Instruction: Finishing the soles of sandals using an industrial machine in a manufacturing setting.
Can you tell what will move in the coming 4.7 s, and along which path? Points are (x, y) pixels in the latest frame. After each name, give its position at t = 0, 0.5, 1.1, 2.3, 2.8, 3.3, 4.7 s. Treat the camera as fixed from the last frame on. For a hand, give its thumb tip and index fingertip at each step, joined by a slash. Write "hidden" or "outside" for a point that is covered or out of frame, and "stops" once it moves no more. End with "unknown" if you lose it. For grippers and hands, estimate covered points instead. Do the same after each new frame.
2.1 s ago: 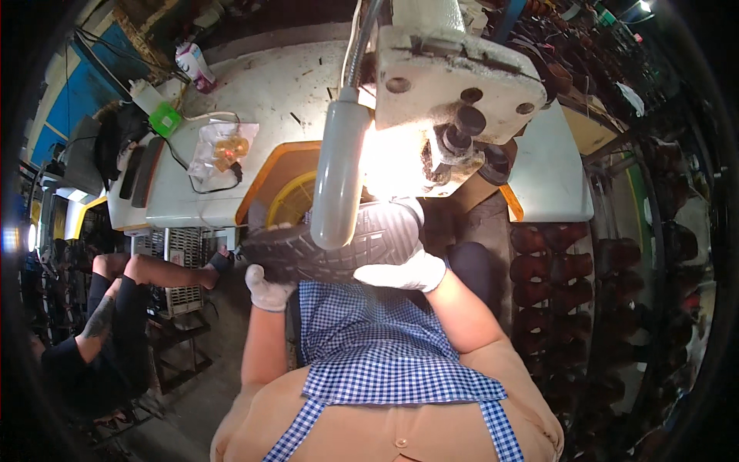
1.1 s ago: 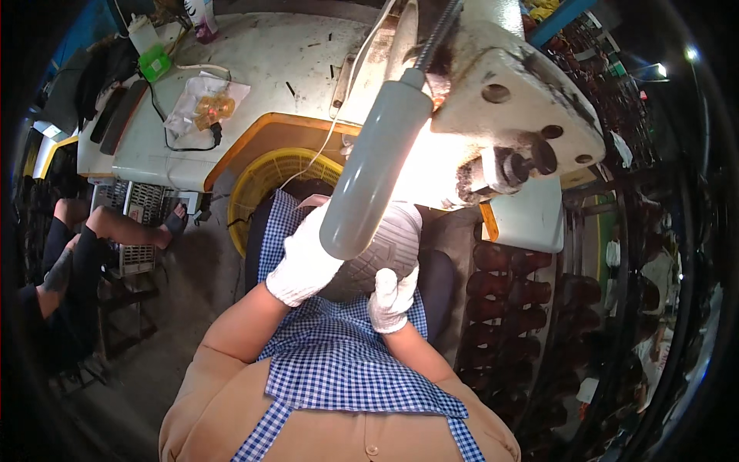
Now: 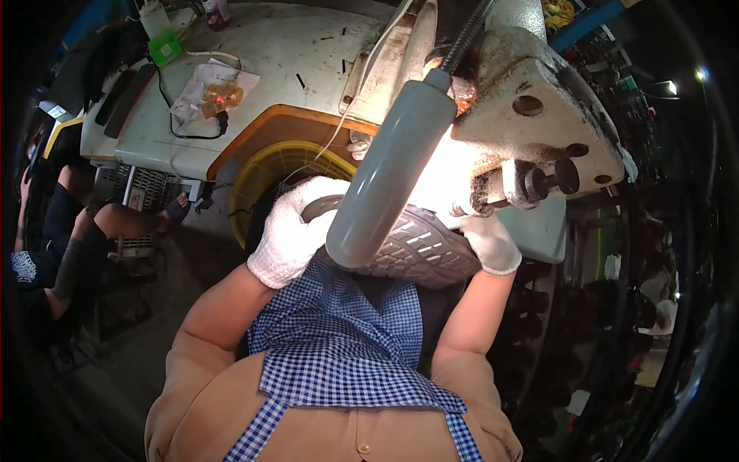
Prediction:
brown leather sandal with black sole: (398, 243) (394, 250) (337, 232) (376, 273) (540, 209) (518, 170) (597, 271)
brown leather sandal with black sole: (503, 173) (503, 173) (503, 173) (503, 173) (503, 173) (503, 173) (599, 255)
left hand: (344, 217)/(353, 193) (291, 206)/(308, 190) (244, 193)/(260, 176) (348, 240)/(381, 224) (361, 259)/(377, 237) (365, 294)/(383, 270) (387, 278)/(387, 271)
right hand: (458, 233)/(434, 198) (412, 260)/(422, 230) (337, 258)/(346, 209) (404, 317)/(408, 298) (520, 241)/(513, 242) (488, 181)/(496, 188) (591, 266)/(590, 276)

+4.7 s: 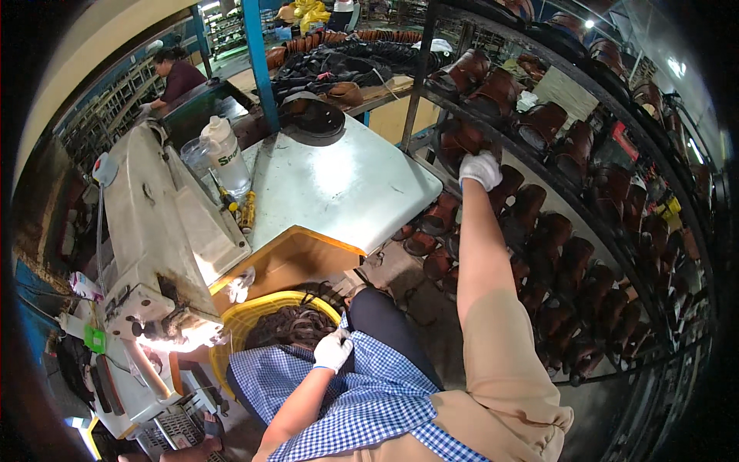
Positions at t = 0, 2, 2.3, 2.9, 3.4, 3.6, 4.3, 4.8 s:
brown leather sandal with black sole: (483, 148) hidden (466, 164) (466, 164) (466, 164) (466, 164) (466, 164) hidden
brown leather sandal with black sole: (457, 143) (413, 163) stops
brown leather sandal with black sole: (458, 75) (408, 111) (322, 328) (294, 359) (299, 322) (292, 334) (241, 372) (255, 375)
left hand: (350, 341)/(347, 337) (311, 368)/(309, 357) (256, 361)/(269, 336) (255, 403)/(263, 355) (270, 379)/(264, 320) (262, 382)/(254, 329) (203, 414)/(206, 376) (236, 360)/(236, 339)
right hand: (471, 153)/(482, 158) (425, 115)/(433, 90) (351, 305)/(335, 298) (368, 343)/(342, 319) (381, 303)/(356, 277) (368, 320)/(351, 282) (265, 373)/(243, 330) (259, 360)/(249, 339)

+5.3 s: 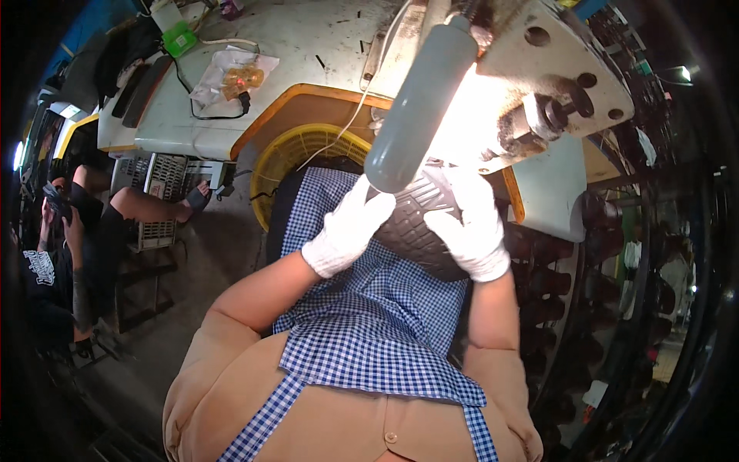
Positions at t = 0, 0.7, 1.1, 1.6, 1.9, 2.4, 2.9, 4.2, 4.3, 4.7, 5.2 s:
brown leather sandal with black sole: (421, 222) (435, 207) (432, 213) (359, 197) (395, 204) (433, 217) (532, 248) (690, 229) (690, 229) hidden hidden
brown leather sandal with black sole: hidden hidden hidden hidden hidden hidden hidden (533, 267) (500, 275) (438, 260) (471, 228)
left hand: (387, 197)/(386, 175) (349, 183)/(339, 154) (322, 171)/(328, 151) (254, 156)/(266, 142) (346, 190)/(354, 152) (411, 215)/(406, 176) (365, 213)/(380, 199) (398, 244)/(417, 223) (375, 231)/(398, 211) (377, 283)/(406, 217) (399, 252)/(435, 185)
right hand: (430, 218)/(449, 176) (533, 226)/(526, 190) (464, 243)/(467, 195) (362, 229)/(373, 181) (397, 231)/(406, 192) (467, 249)/(471, 220) (574, 287)/(583, 264) (566, 299)/(576, 278) (520, 294)/(531, 252) (479, 294)/(486, 245) (499, 274)/(516, 229)

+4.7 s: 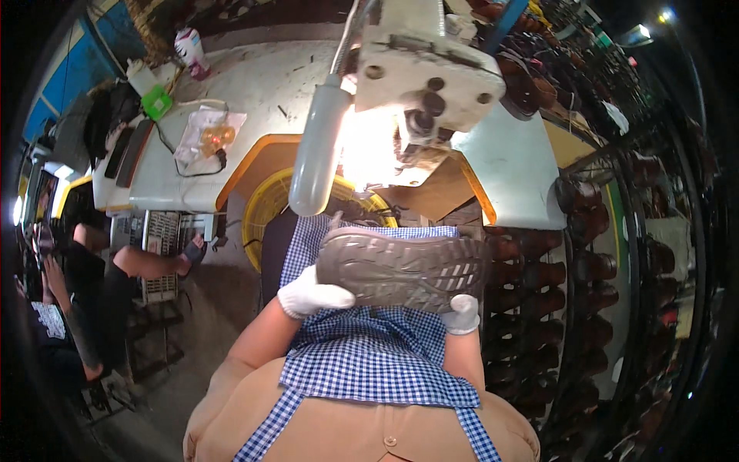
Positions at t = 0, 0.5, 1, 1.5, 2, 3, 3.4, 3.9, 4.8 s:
brown leather sandal with black sole: (400, 269) (427, 233) (367, 224) (307, 236) (354, 240) (366, 217) (393, 223) (351, 229) (394, 226)
left hand: (349, 299)/(372, 239) (366, 269)/(392, 205) (275, 218)/(308, 192) (235, 264)/(258, 220) (338, 222)/(342, 202) (344, 224)/(341, 192) (318, 219)/(327, 201) (247, 212)/(261, 198) (371, 239)/(361, 204)
right hand: (458, 296)/(458, 250) (475, 274)/(485, 228) (408, 262)/(419, 216) (334, 267)/(324, 225) (376, 248)/(367, 213) (387, 228)/(379, 194) (511, 247)/(463, 190) (353, 257)/(361, 215) (439, 247)/(451, 214)

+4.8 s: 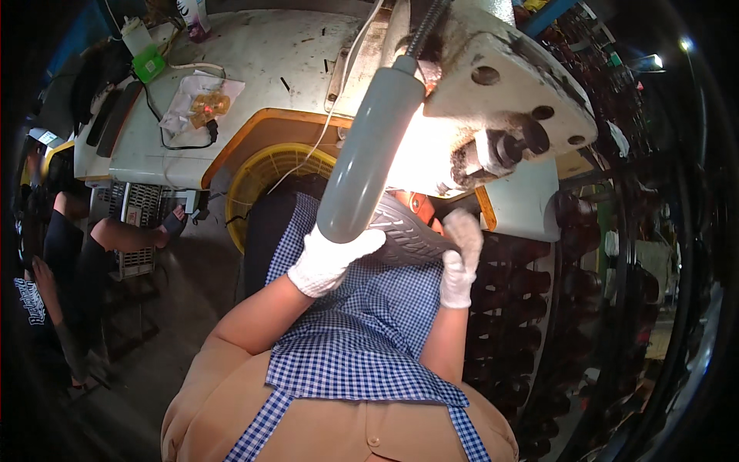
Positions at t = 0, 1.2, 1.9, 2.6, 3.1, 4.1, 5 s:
brown leather sandal with black sole: (406, 231) (645, 235) (662, 248) hidden hidden hidden hidden
brown leather sandal with black sole: hidden (644, 285) (506, 273) (426, 249) (406, 244) (345, 259) (385, 231)
left hand: (375, 238)/(366, 198) (341, 248)/(340, 238) (367, 249)/(382, 233) (381, 284)/(395, 222) (331, 242)/(350, 198) (336, 217)/(344, 191) (356, 221)/(343, 185)
right hand: (443, 252)/(457, 218) (622, 240)/(640, 234) (525, 317)/(535, 301) (485, 295)/(467, 252) (464, 285)/(467, 238) (360, 231)/(356, 199) (394, 227)/(397, 182)

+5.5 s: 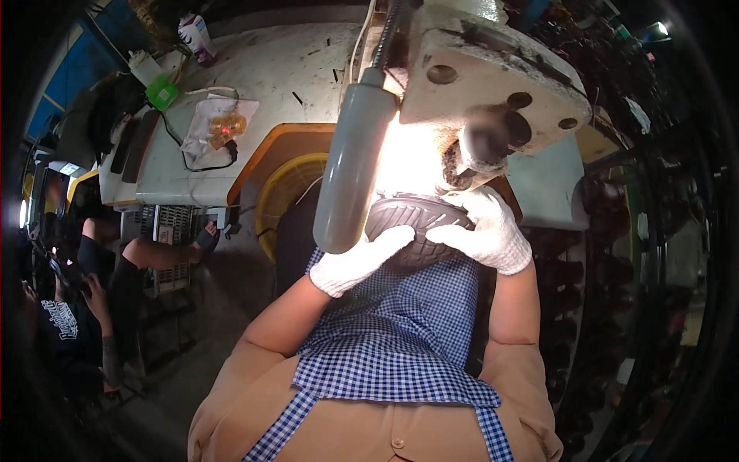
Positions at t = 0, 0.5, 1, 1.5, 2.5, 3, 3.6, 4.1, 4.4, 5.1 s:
brown leather sandal with black sole: (416, 229) (420, 229) (437, 230) (383, 230) (424, 233) (533, 273) (674, 277) (685, 277) (685, 277) hidden
brown leather sandal with black sole: hidden hidden hidden hidden hidden hidden (677, 312) (652, 336) (458, 282) (471, 241)
left hand: (406, 236)/(384, 189) (369, 216)/(358, 190) (321, 216)/(324, 198) (259, 180)/(282, 160) (396, 236)/(390, 201) (370, 249)/(377, 230) (382, 252)/(386, 247) (403, 262)/(412, 257) (370, 249)/(394, 230) (431, 276)/(448, 202)
right hand: (433, 234)/(436, 190) (464, 221)/(448, 195) (499, 242)/(480, 192) (360, 256)/(366, 218) (461, 259)/(467, 224) (576, 315)/(584, 293) (648, 277)/(667, 270) (625, 334)/(640, 337) (486, 310)/(508, 264) (515, 275)/(509, 229)

